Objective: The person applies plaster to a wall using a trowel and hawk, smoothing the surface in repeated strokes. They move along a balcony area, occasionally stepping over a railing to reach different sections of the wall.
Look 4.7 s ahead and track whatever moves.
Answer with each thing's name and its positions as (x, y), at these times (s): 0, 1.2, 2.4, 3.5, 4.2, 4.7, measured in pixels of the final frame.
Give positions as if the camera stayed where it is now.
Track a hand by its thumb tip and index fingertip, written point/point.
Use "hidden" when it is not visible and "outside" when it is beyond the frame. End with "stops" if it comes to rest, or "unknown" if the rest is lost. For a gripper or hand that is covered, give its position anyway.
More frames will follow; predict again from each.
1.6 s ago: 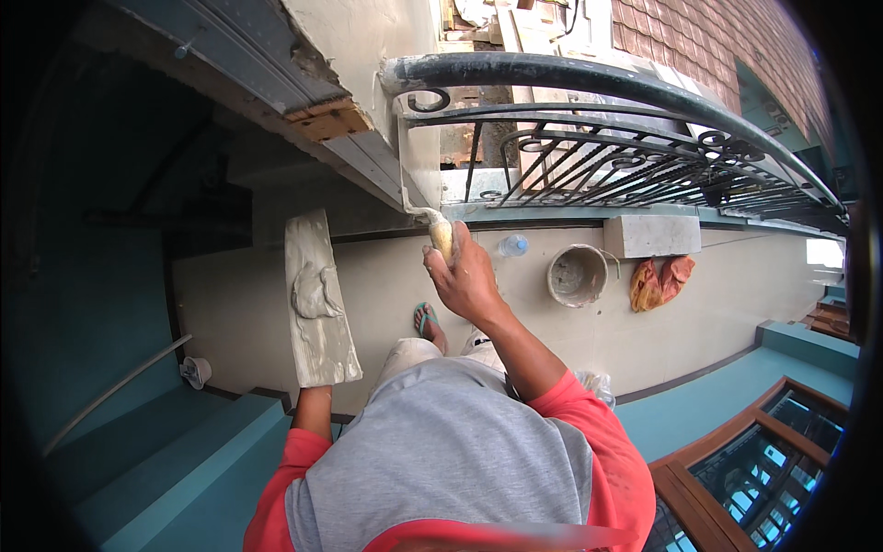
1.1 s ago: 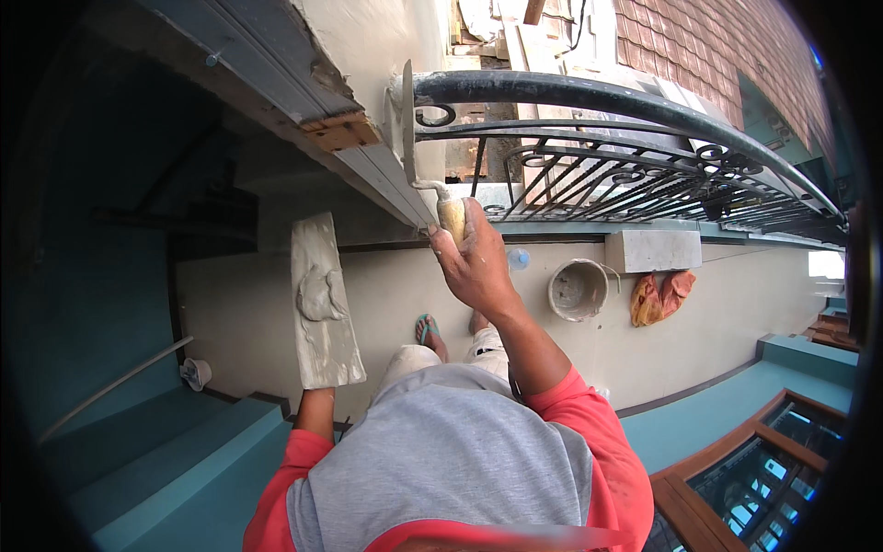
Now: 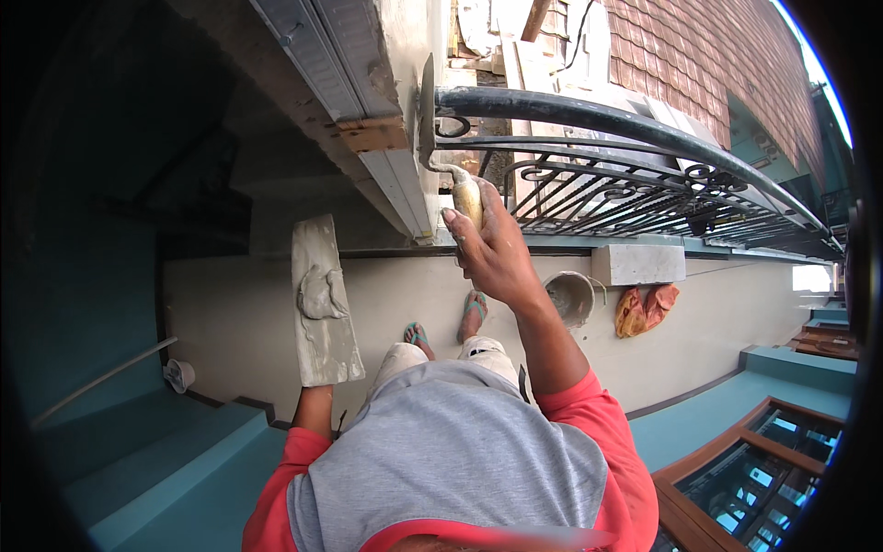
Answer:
metal trowel with wooden handle: (430, 149) (425, 168) (432, 156) (479, 261) (477, 256) (475, 271)
rectangular hawk with plaster: (324, 301) (318, 300) (322, 296) (311, 314) (356, 327) (362, 313)
left hand: (309, 295)/(333, 289) (305, 298)/(328, 293) (305, 299)/(328, 294) (310, 320)/(322, 324) (343, 337)/(358, 330) (338, 328)/(352, 320)
right hand: (448, 212)/(463, 193) (452, 246)/(472, 195) (458, 238)/(462, 194) (483, 290)/(489, 285) (504, 272)/(504, 260) (493, 274)/(498, 298)

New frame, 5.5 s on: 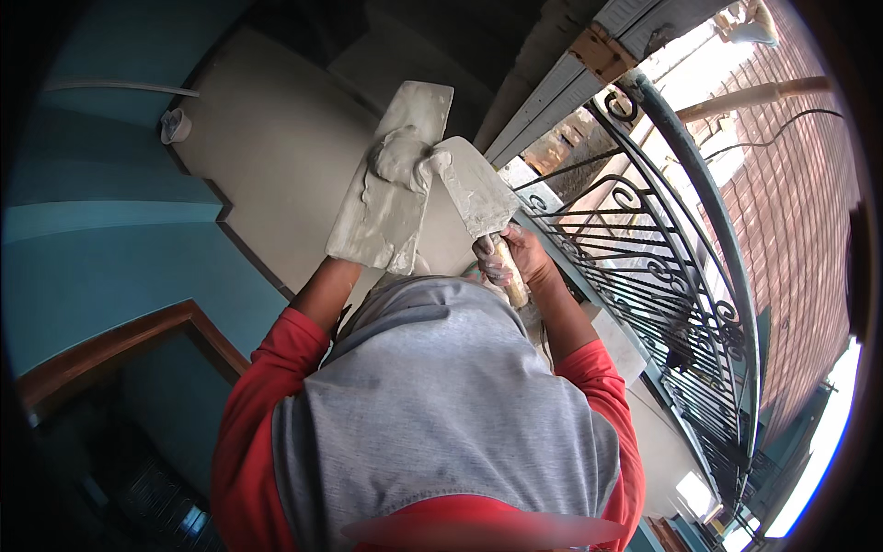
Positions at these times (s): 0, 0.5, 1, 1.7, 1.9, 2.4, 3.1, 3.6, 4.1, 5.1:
metal trowel with wooden handle: (484, 207) (458, 215) (548, 142) (541, 108) (538, 106) (515, 121) (533, 111) (516, 134) (535, 121) (536, 100)
rectangular hawk with plaster: (393, 178) (375, 144) (345, 195) (337, 217) (333, 218) (330, 208) (315, 211) (318, 205) (320, 208) (322, 211)
left hand: (374, 169)/(392, 171) (360, 149)/(379, 146) (334, 201)/(353, 203) (322, 221)/(341, 219) (316, 222)/(338, 219) (318, 212)/(333, 217) (300, 213)/(318, 216) (304, 209)/(318, 215) (297, 209)/(322, 215) (293, 214)/(325, 209)
right hand: (505, 220)/(490, 247) (476, 236)/(459, 259) (551, 161)/(534, 170) (542, 128)/(541, 141) (540, 125)/(539, 139) (515, 147)/(517, 160) (533, 132)/(528, 147) (510, 154)/(500, 170) (531, 135)/(516, 156) (534, 131)/(531, 145)

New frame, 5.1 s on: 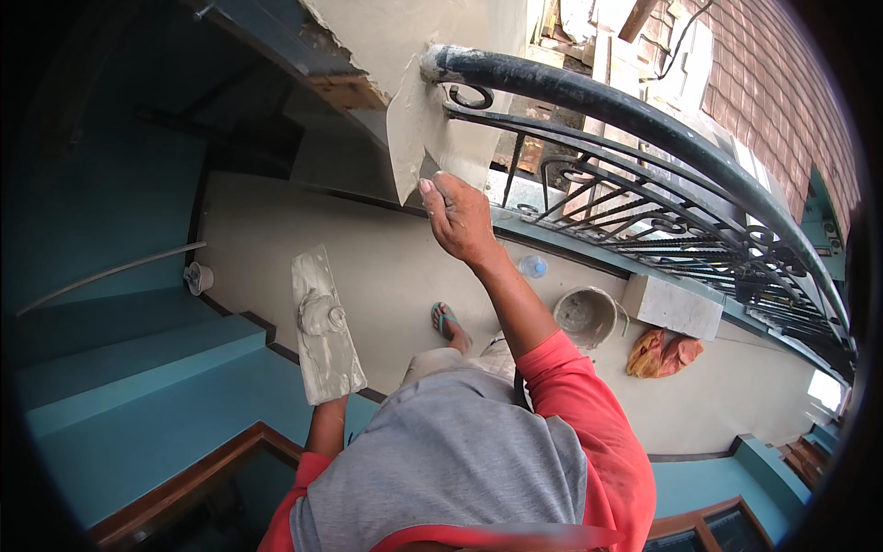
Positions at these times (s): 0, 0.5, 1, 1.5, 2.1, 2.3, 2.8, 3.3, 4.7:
metal trowel with wooden handle: (413, 152) (416, 132) (421, 163) (429, 142) (435, 157) (431, 181) (442, 177) (436, 185) (474, 252)
rectangular hawk with plaster: (324, 324) (330, 327) (333, 330) (332, 331) (331, 330) (329, 328) (331, 339) (337, 341) (381, 303)
left hand: (301, 336)/(326, 322) (304, 341)/(328, 324) (306, 344)/(331, 326) (307, 343)/(331, 325) (306, 342)/(330, 325) (305, 339)/(329, 322) (308, 349)/(332, 331) (311, 352)/(336, 335) (362, 317)/(384, 294)
right hand: (427, 185)/(437, 197) (430, 157)/(446, 169) (434, 191)/(446, 201) (443, 166)/(454, 178) (443, 181)/(452, 192) (439, 205)/(448, 218) (449, 202)/(455, 217) (437, 197)/(438, 217) (511, 302)/(520, 291)

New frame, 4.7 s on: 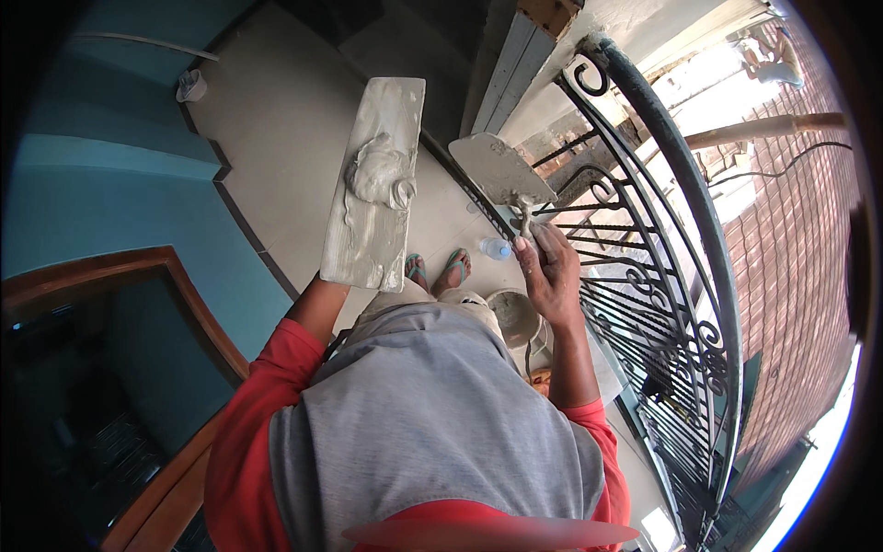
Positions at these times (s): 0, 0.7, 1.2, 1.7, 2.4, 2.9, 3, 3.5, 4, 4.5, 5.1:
metal trowel with wooden handle: (510, 182) (447, 205) (471, 172) (764, 116) (672, 84) (599, 88) (591, 86) (572, 85) (554, 77) (586, 55) (549, 85)
rectangular hawk with plaster: (375, 184) (360, 170) (379, 182) (363, 198) (340, 222) (380, 237) (385, 234) (407, 212) (418, 207) (416, 209) (412, 212)
left hand: (350, 184)/(382, 179) (337, 176)/(367, 169) (340, 185)/(369, 179) unknown
right hand: (516, 240)/(523, 239) (494, 238)/(497, 215) (520, 202)/(520, 173) (745, 169)/(757, 156) (682, 116)/(681, 107) (615, 112)/(613, 107) (609, 110)/(607, 105) (597, 105)/(590, 97) (584, 101)/(574, 93) (607, 88)/(599, 82) (580, 110)/(571, 102)

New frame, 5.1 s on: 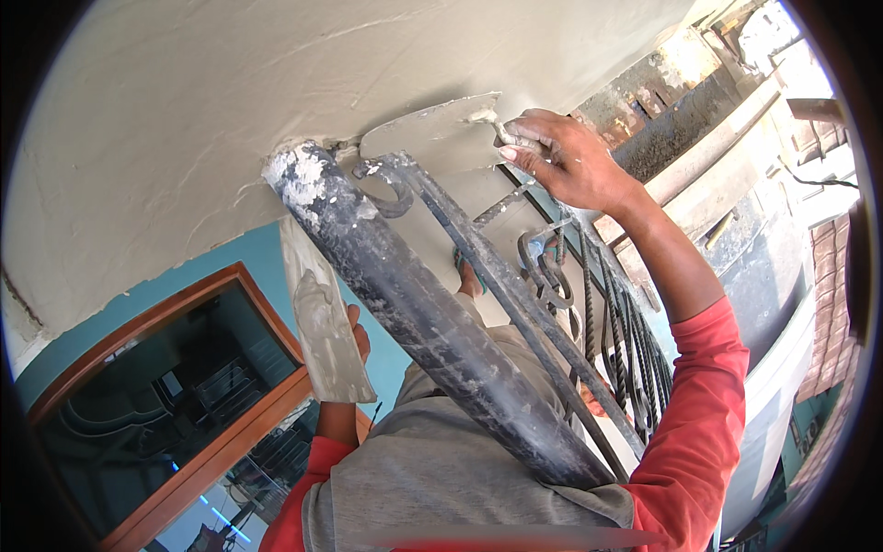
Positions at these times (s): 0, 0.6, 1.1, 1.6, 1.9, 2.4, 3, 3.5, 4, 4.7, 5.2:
metal trowel with wooden handle: (448, 127) (468, 113) (455, 116) (456, 111) (443, 115) (543, 29) (327, 381) (263, 333) (238, 291) (694, 24) (502, 95)
rectangular hawk with plaster: (322, 312) (327, 315) (328, 315) (331, 313) (330, 311) (330, 298) (301, 245) (308, 216) (318, 223) (288, 292) (280, 321)
left hand: (314, 317)/(336, 312) (314, 309)/(337, 303) (317, 305)/(340, 298) (314, 309)/(338, 300) (313, 310)/(336, 301) (323, 306)/(346, 292) (306, 265)/(325, 246) (313, 248)/(334, 232) (322, 253)/(343, 239) (284, 293)/(300, 290) (277, 324)/(292, 315)
right hand: (507, 154)/(510, 129) (519, 146)/(519, 130) (503, 138)/(507, 118) (509, 139)/(512, 119) (501, 131)/(507, 108) (568, 102)/(558, 87) (365, 433)/(291, 400) (278, 350)/(229, 346) (268, 318)/(207, 317) (709, 96)/(716, 65) (551, 124)/(560, 105)

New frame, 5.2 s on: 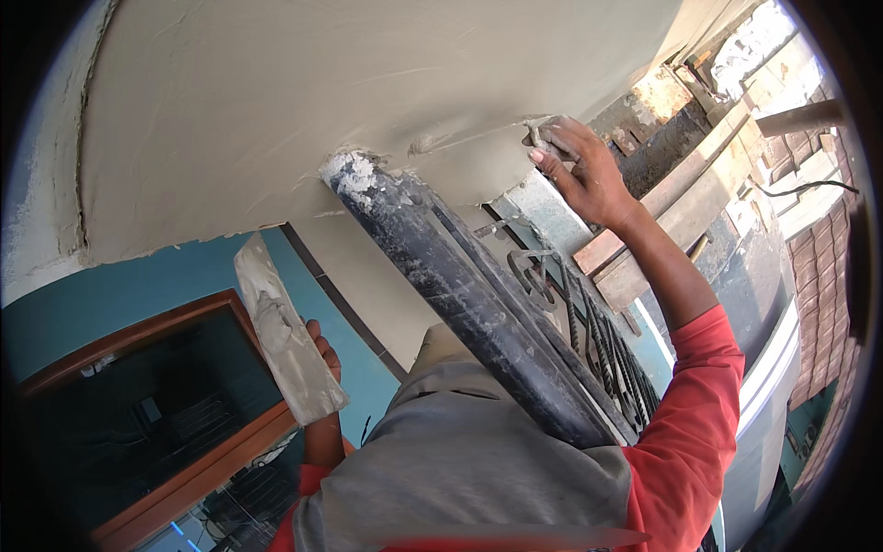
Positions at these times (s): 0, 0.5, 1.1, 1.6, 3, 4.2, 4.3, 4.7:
metal trowel with wooden handle: (497, 131) (451, 145) (424, 149) (437, 114) (461, 99) (472, 102) (450, 110) (412, 129)
right hand: (536, 154)/(543, 139) (499, 170)/(501, 146) (481, 168)/(485, 145) (496, 137)/(501, 125) (503, 144)/(507, 133) (510, 148)/(514, 144) (499, 153)/(504, 154) (473, 164)/(480, 167)

